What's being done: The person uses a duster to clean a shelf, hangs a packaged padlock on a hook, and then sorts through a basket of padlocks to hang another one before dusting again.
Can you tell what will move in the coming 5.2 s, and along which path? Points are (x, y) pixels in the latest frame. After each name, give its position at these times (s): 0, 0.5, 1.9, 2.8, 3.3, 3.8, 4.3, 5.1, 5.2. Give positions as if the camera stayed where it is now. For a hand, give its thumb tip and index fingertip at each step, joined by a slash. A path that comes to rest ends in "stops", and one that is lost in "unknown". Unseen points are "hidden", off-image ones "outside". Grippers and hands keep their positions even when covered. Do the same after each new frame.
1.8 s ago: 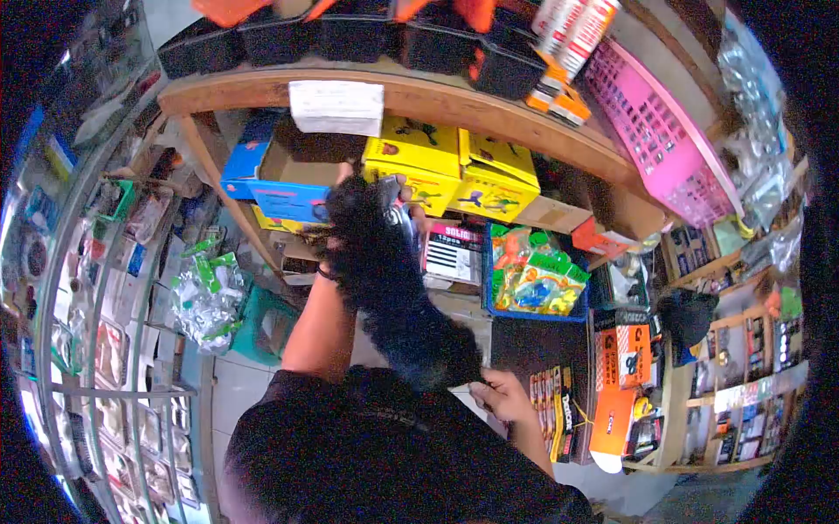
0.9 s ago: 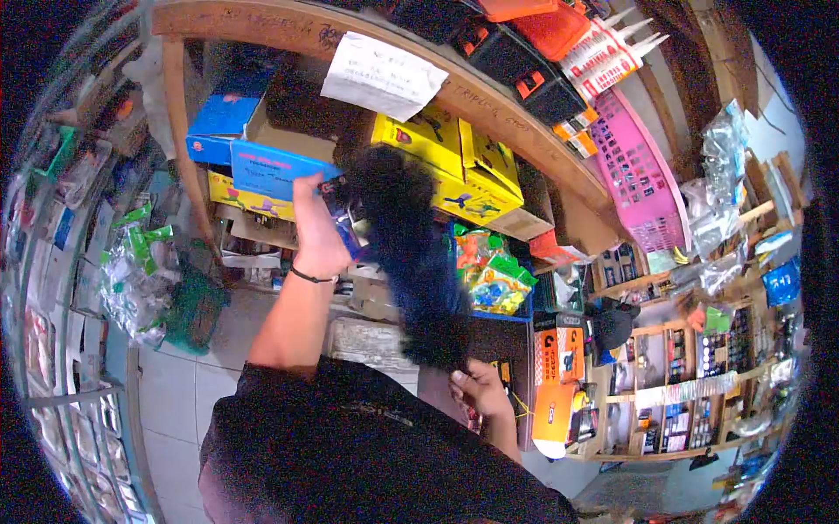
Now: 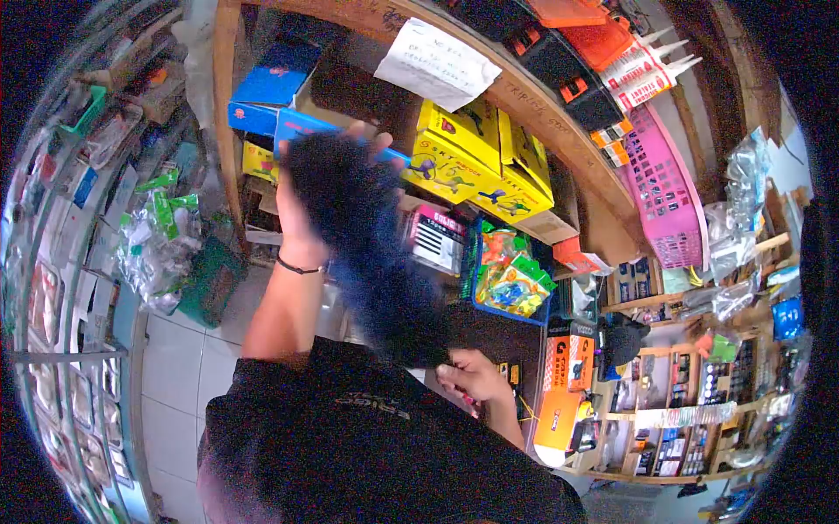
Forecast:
black feather duster: (371, 249) (371, 259) (368, 269) (368, 281) (351, 298) (360, 281) (379, 271) (362, 280) (373, 263)
packaged padlock: hidden hidden (357, 185) (358, 203) (364, 211) (360, 197) (353, 196) (342, 194) (351, 183)
left hand: (278, 141)/(358, 122) (270, 150)/(351, 127) (278, 158)/(365, 139) (284, 169)/(368, 147) (312, 161)/(406, 157) (298, 159)/(379, 142) (293, 161)/(376, 151) (293, 148)/(380, 145) (281, 149)/(367, 136)
right hand: (441, 364)/(448, 374) (440, 366)/(446, 377) (459, 366)/(457, 366) (457, 378)/(464, 381) (447, 387)/(452, 395) (444, 384)/(453, 393) (451, 378)/(462, 389) (439, 382)/(443, 390) (443, 371)/(445, 380)

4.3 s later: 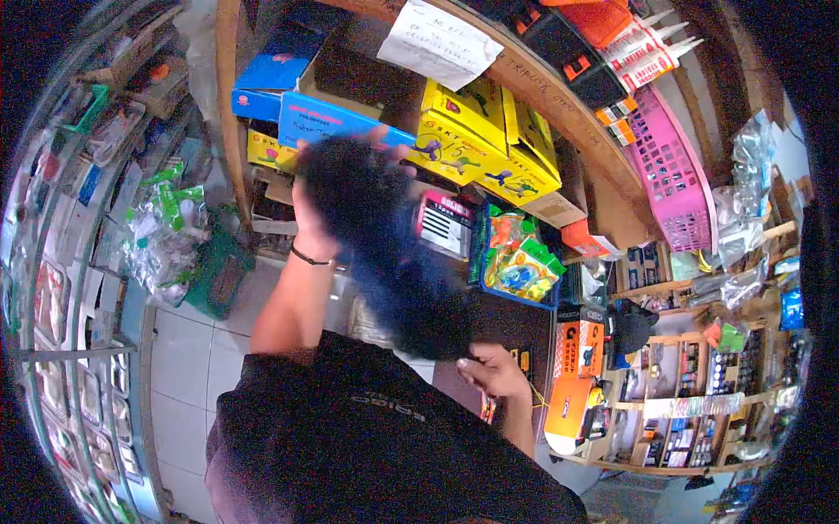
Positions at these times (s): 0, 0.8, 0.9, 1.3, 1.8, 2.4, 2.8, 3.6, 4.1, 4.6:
black feather duster: (387, 252) (369, 261) (380, 244) (369, 257) (400, 244) (446, 261) (518, 229) (561, 187) (560, 195) (532, 198)
packaged padlock: (359, 172) (348, 169) (356, 159) (348, 170) (345, 208) (472, 192) (566, 188) (695, 203) (699, 212) (715, 209)
left hand: (298, 140)/(381, 128) (297, 126)/(385, 120) (285, 129)/(371, 113) (286, 134)/(364, 122) (301, 152)/(373, 134) (447, 165)/(502, 171) (567, 123)/(597, 148) (727, 164)/(705, 184) (735, 170)/(716, 185) (737, 181)/(717, 205)
right hand: (461, 360)/(473, 371) (449, 364)/(454, 372) (453, 352)/(455, 362) (430, 369)/(434, 379) (445, 361)/(451, 371) (486, 361)/(488, 370) (505, 345)/(500, 349) (521, 318)/(518, 309) (527, 327)/(519, 320) (523, 330)/(514, 326)

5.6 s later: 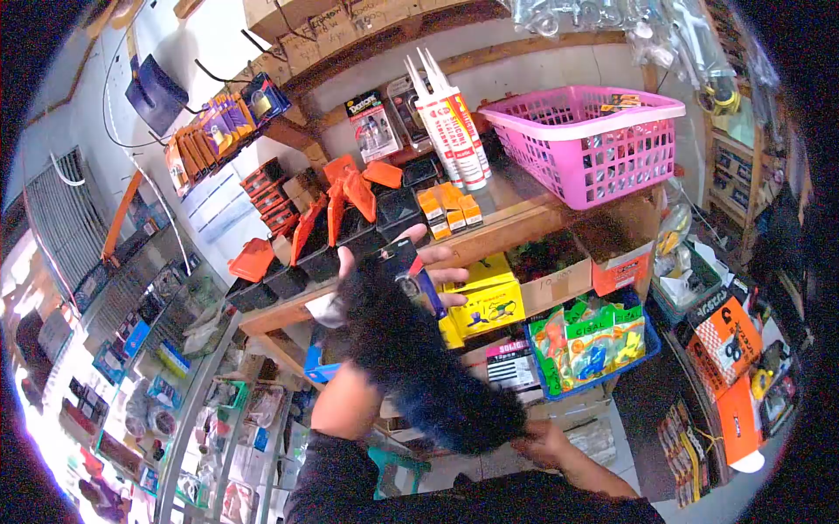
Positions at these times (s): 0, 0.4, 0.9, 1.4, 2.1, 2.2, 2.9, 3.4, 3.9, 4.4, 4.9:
black feather duster: (419, 360) (447, 341) (445, 346) (467, 334) (438, 358) (443, 359) (442, 335) (422, 369) (407, 397) (411, 406) (420, 381)
packaged padlock: (410, 272) (405, 285) (399, 298) (393, 310) (411, 258) (406, 262) (340, 315) (324, 348) (342, 351) (339, 356) (335, 367)
left hand: (340, 245)/(422, 224) (334, 253)/(409, 230) (334, 258)/(403, 233) (341, 254)/(404, 230) (353, 259)/(421, 236) (355, 262)/(419, 240) (308, 292)/(349, 268) (303, 334)/(328, 313) (314, 348)/(342, 327) (315, 349)/(339, 326) (316, 352)/(333, 330)
right hand: (509, 448)/(507, 441) (508, 443)/(508, 434) (509, 438)/(508, 434) (516, 441)/(517, 440) (517, 443)/(517, 440) (516, 444)/(514, 439) (468, 434)/(477, 442) (450, 447)/(458, 453) (453, 448)/(458, 454) (458, 448)/(463, 455) (458, 443)/(463, 450)

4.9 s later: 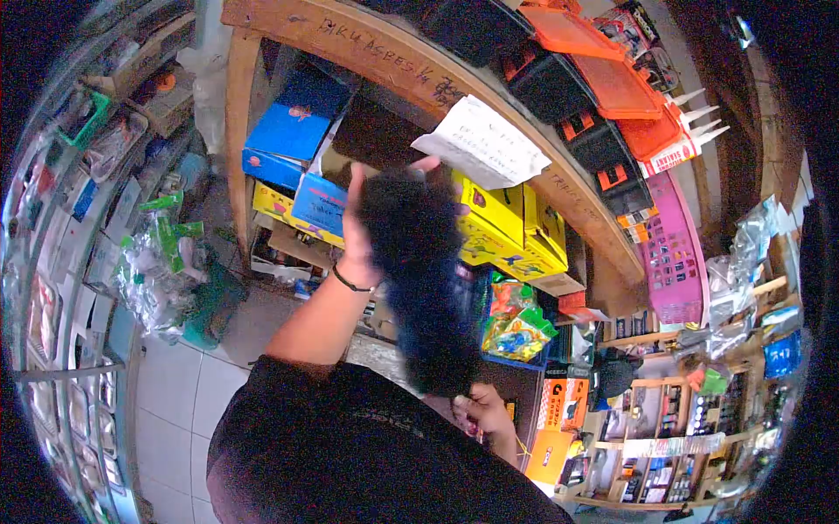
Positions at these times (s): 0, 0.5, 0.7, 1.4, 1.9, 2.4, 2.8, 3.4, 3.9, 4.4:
black feather duster: (422, 282) (432, 276) (418, 276) (371, 287) (373, 290) (395, 278) (368, 287) (421, 271) (416, 262) (379, 281)
packaged padlock: (385, 224) (362, 237) (351, 241) (337, 195) (355, 213) (317, 239) (323, 239) (332, 238) (318, 247) hidden
left hand: (358, 162)/(438, 165) (329, 165)/(417, 157) (314, 176)/(411, 171) (263, 183)/(360, 158) (279, 180)/(370, 161) (274, 186)/(365, 164) (268, 184)/(347, 160) (280, 181)/(360, 163) (265, 185)/(347, 167) (264, 183)/(350, 170)
right hand: (457, 397)/(464, 408) (456, 405)/(460, 412) (454, 402)/(462, 411) (440, 401)/(449, 407) (446, 397)/(457, 406) (444, 399)/(446, 407) (439, 396)/(445, 406) (451, 398)/(463, 409) (442, 396)/(453, 407) (449, 394)/(459, 406)

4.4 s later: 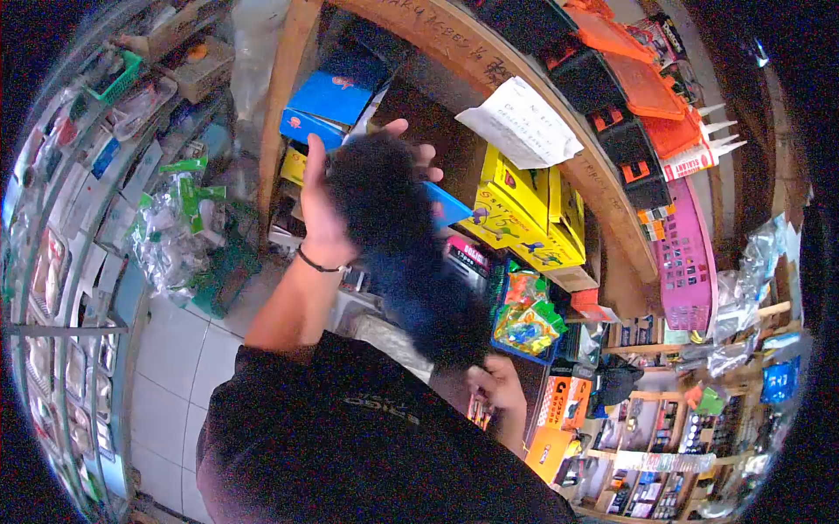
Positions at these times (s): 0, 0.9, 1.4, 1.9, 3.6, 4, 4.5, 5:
black feather duster: (406, 252) (389, 256) (410, 255) (408, 322) (563, 298) (548, 299) (543, 299) (574, 297)
packaged padlock: hidden hidden hidden (446, 225) hidden (679, 323) (684, 333) (709, 352)
left hand: (315, 132)/(401, 130) (318, 133)/(404, 123) (330, 142)/(408, 136) (443, 209)/(455, 204) (692, 291)/(683, 309) (704, 291)/(692, 313) (713, 310)/(696, 317) (741, 323)/(723, 344)
right hand: (466, 370)/(474, 384) (452, 373)/(456, 382) (456, 379)/(462, 390) (482, 411)/(495, 417) (530, 399)/(528, 395) (521, 399)/(518, 400) (521, 399)/(516, 400) (537, 399)/(533, 398)

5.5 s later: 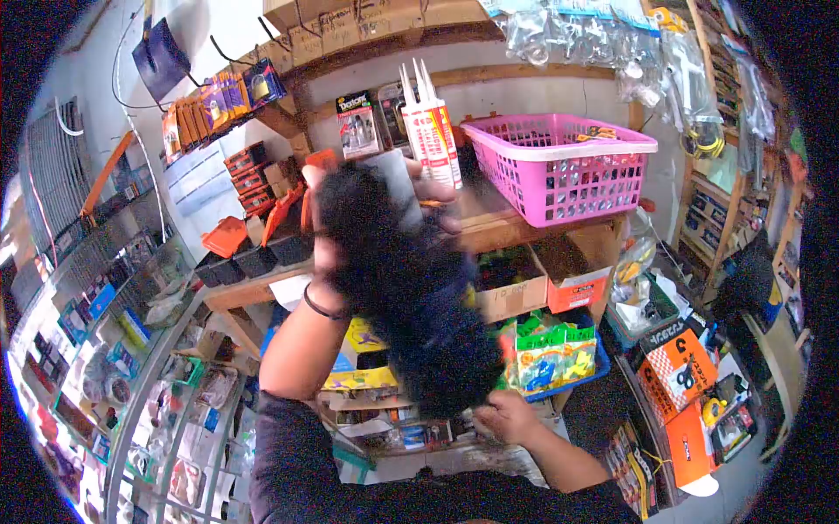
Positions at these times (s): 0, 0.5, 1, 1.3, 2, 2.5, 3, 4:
black feather duster: (413, 288) (427, 214) (434, 208) (427, 209) (425, 172) (353, 171) (347, 180) (353, 280)
packaged padlock: (393, 187) (404, 72) (416, 50) (431, 36) (279, 116) (174, 170) (177, 182) (229, 256)
left hand: (291, 173)/(409, 153) (253, 63)/(435, 25) (266, 24)/outside (305, 5)/(486, 10) (236, 49)/(348, 9) (136, 119)/(203, 67) (142, 145)/(188, 103) (199, 223)/(243, 199)
right hand: (478, 408)/(494, 410) (480, 379)/(477, 374) (494, 371)/(481, 366) (493, 371)/(486, 375) (458, 364)/(466, 367) (392, 355)/(385, 347) (362, 355)/(364, 358) (349, 411)/(361, 418)

